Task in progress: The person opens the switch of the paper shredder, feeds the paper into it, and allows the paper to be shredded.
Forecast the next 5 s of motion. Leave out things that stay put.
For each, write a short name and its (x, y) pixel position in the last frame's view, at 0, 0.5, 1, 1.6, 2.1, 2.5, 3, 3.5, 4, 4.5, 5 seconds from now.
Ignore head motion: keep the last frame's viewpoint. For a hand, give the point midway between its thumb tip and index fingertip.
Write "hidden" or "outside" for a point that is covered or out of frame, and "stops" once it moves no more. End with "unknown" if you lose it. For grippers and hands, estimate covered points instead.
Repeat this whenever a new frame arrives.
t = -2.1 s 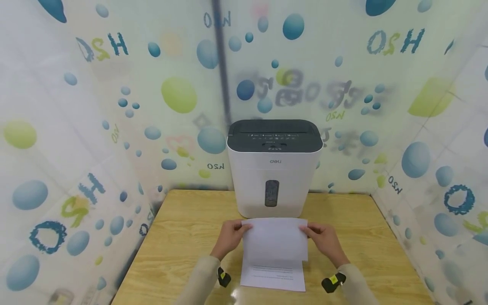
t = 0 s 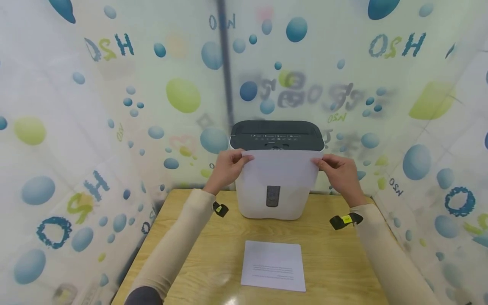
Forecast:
white paper sheet: (278, 169) (280, 149) (281, 129) (282, 114) (281, 112) (278, 113) (279, 113) (278, 116) (278, 118) (278, 121) (278, 123)
left hand: (242, 162) (246, 140) (246, 120) (251, 104) (251, 101) (250, 101) (251, 100) (251, 107) (248, 113) (244, 116) (247, 120)
right hand: (310, 162) (312, 141) (312, 119) (312, 103) (306, 102) (303, 106) (303, 105) (302, 111) (302, 114) (301, 118) (302, 122)

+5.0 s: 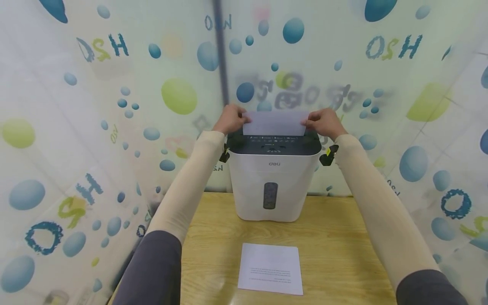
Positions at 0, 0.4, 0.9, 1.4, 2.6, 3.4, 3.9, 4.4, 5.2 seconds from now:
left hand: (244, 122) (246, 125) (248, 114) (245, 107) (219, 144) (222, 178) (226, 203) (235, 225) (253, 255)
right hand: (300, 124) (298, 127) (295, 116) (299, 116) (322, 148) (320, 184) (310, 205) (299, 226) (280, 255)

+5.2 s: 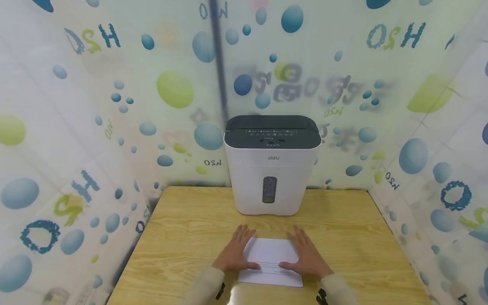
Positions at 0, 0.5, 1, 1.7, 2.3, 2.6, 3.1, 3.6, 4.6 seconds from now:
white paper sheet with printed text: (270, 262) (270, 261) (271, 260) (270, 261) (269, 260) (269, 261) (272, 264) (275, 262) (274, 246)
left hand: (253, 248) (255, 262) (255, 262) (255, 262) (247, 239) (244, 241) (248, 253) (250, 247) (246, 232)
right hand: (280, 248) (278, 256) (278, 257) (278, 257) (278, 258) (278, 255) (286, 249) (296, 244) (297, 230)

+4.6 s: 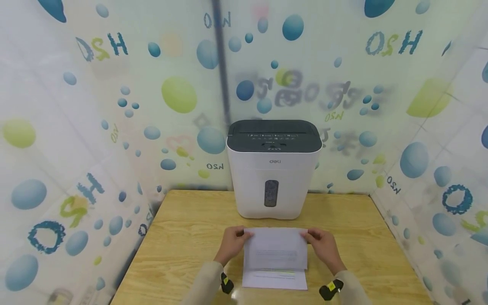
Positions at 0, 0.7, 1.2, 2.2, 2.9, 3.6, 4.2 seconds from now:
white paper sheet with printed text: (276, 249) (276, 233) (276, 211) (277, 180) (277, 153) (278, 125) (277, 110)
left hand: (248, 236) (246, 219) (242, 203) (246, 168) (245, 140) (242, 113) (245, 97)
right hand: (299, 234) (299, 217) (301, 201) (306, 169) (308, 140) (310, 111) (307, 95)

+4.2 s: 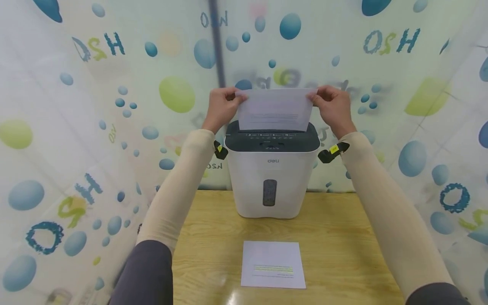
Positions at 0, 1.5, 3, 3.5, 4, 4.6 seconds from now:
white paper sheet with printed text: (274, 109) (272, 117) (272, 126) (271, 131) hidden hidden
left hand: (243, 97) (242, 109) (245, 116) (243, 109) (230, 112) (219, 140)
right hand: (304, 95) (297, 108) (297, 117) (296, 111) (306, 118) (322, 147)

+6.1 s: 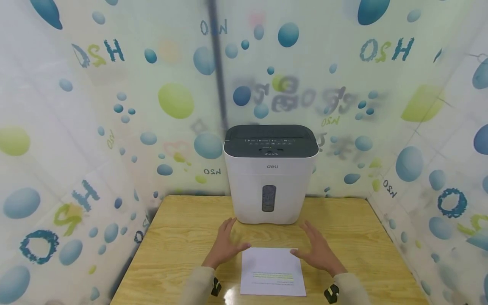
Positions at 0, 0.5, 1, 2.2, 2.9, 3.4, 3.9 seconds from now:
left hand: (238, 231) (254, 255) (257, 275) (257, 276) (254, 265) (246, 257) (246, 249)
right hand: (292, 237) (282, 257) (280, 264) (282, 260) (294, 257) (293, 255) (296, 252)

